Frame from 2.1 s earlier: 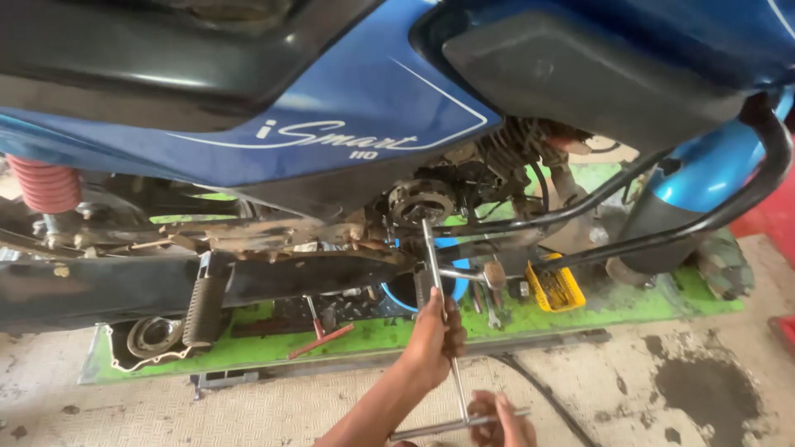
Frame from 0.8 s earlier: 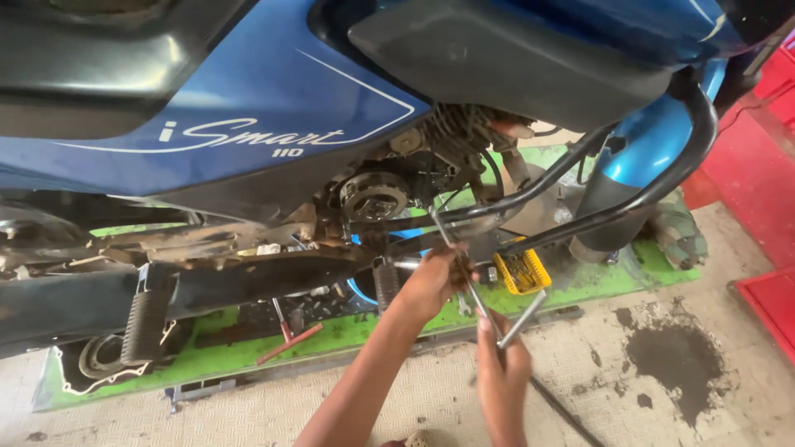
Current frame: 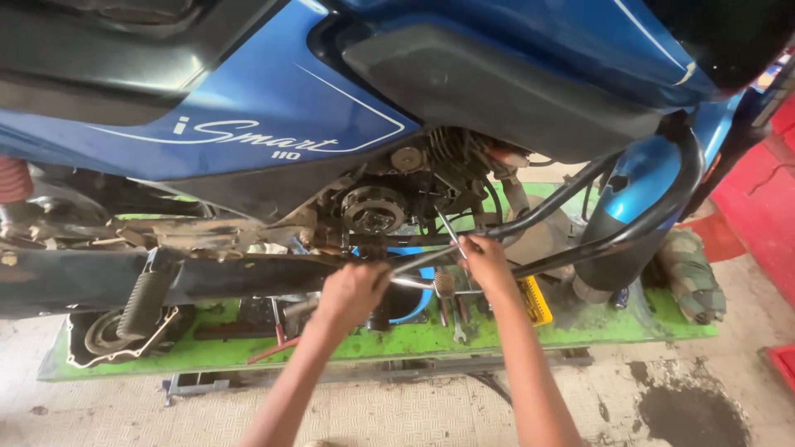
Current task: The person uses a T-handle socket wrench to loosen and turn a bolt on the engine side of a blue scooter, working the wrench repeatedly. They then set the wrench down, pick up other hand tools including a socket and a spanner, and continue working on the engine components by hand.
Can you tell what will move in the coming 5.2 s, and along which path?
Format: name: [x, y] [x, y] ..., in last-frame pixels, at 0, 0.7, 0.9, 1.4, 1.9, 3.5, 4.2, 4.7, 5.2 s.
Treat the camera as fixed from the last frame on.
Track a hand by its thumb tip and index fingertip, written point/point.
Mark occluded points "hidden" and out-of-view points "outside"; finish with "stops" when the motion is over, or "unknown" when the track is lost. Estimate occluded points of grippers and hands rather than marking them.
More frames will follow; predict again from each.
steel T-handle socket wrench: [395, 269] [390, 272] [392, 266] [393, 291] [381, 263] [383, 339] hidden hidden [408, 419]
left hand: [388, 276]/[388, 273] [378, 274]/[371, 275] [378, 267]/[367, 267] [389, 290]/[386, 286] [383, 262]/[380, 259] [375, 348]/[362, 351] unknown
right hand: [459, 241]/[452, 245] [435, 232]/[442, 250] [441, 230]/[444, 247] [436, 229]/[448, 243] [453, 230]/[450, 250] [461, 214]/[463, 210] [436, 190]/[436, 187] [524, 307]/[521, 309] [508, 372]/[476, 350]

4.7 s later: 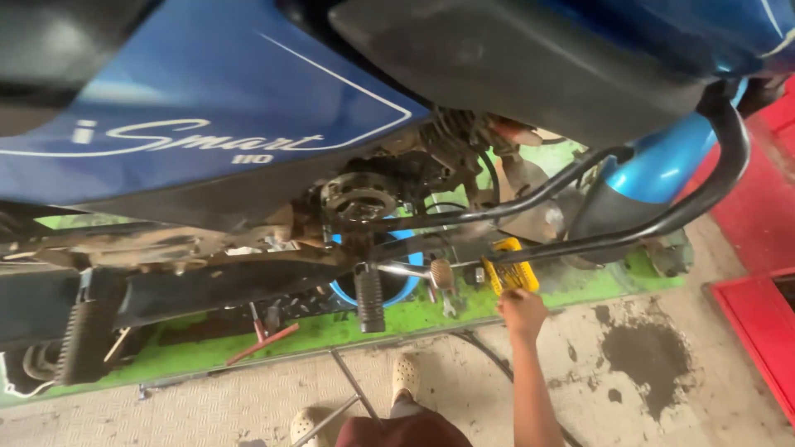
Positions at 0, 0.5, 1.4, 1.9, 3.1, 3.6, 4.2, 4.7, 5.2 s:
steel T-handle socket wrench: hidden [394, 423] [409, 339] [401, 334] [415, 326] [416, 320] [413, 332] [382, 343] [364, 333]
right hand: [505, 290]/[502, 292] [500, 374]/[463, 349] [442, 419]/[421, 384] [433, 407]/[415, 380] outside/[461, 406] outside/[431, 429] unknown

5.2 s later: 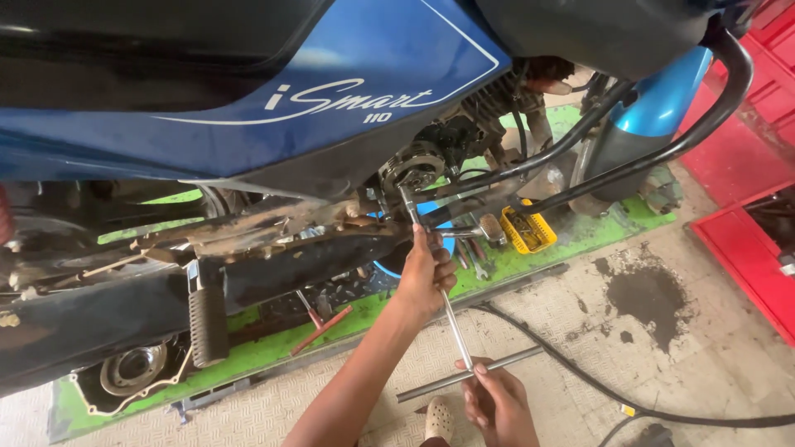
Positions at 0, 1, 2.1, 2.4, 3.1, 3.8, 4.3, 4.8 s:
left hand: [415, 225]/[437, 244] [415, 222]/[437, 241] [418, 219]/[440, 238] [415, 221]/[441, 238] [442, 244]/[442, 260] [455, 255]/[449, 284] [421, 251]/[452, 280] [444, 237]/[443, 267]
right hand: [479, 368]/[459, 371] [478, 360]/[461, 369] [490, 356]/[473, 365] [470, 357]/[461, 366] [490, 368]/[521, 337] [422, 433]/[423, 390] [485, 356]/[470, 350] [451, 422]/[472, 357]

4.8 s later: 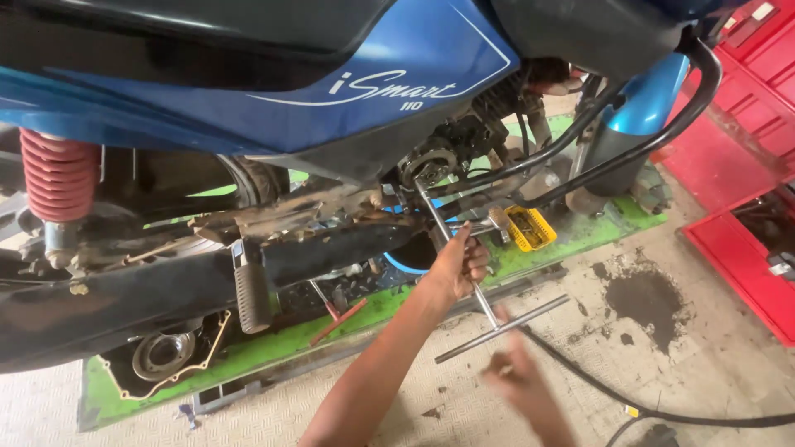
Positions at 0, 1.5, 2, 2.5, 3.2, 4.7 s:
steel T-handle socket wrench: [458, 255] [460, 264] [459, 274] [473, 272] [470, 265] [476, 263]
left hand: [462, 226]/[462, 252] [457, 212]/[451, 240] [456, 218]/[450, 241] [452, 208]/[465, 235] [439, 207]/[459, 225] [477, 229]/[474, 249]
right hand: [475, 390]/[491, 333] [499, 400]/[486, 367] unknown

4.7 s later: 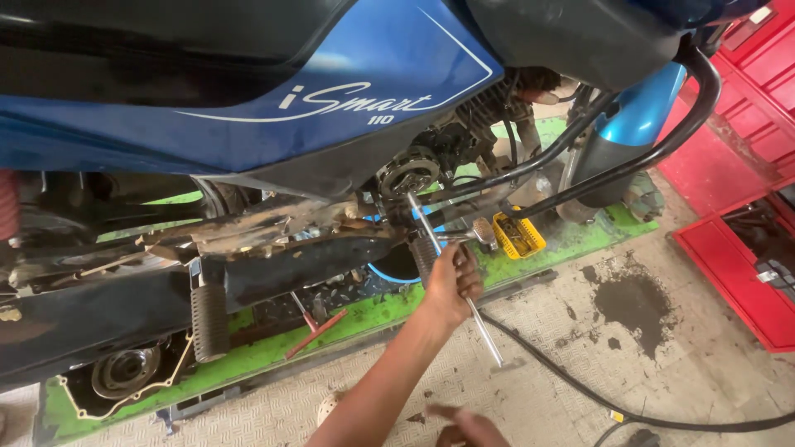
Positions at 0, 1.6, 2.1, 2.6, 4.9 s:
left hand: [457, 242]/[453, 264] [425, 238]/[442, 267] [471, 254]/[471, 277] [471, 244]/[462, 260] [432, 224]/[450, 250]
right hand: [448, 408]/[437, 397] [495, 350]/[486, 353] [512, 366]/[490, 358] [459, 437]/[450, 424] unknown

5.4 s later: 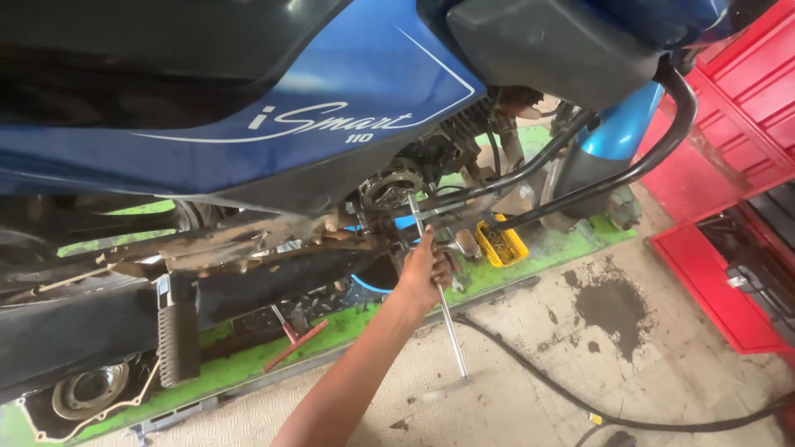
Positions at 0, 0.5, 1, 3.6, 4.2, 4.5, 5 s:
steel T-handle socket wrench: [440, 288] [432, 302] [429, 295] [425, 300] [418, 298] [420, 294] [424, 302]
left hand: [429, 228]/[431, 252] [408, 238]/[423, 269] [403, 231]/[418, 258] [423, 262]/[430, 288] [397, 263]/[417, 291] [399, 261]/[417, 289] [422, 247]/[421, 273]

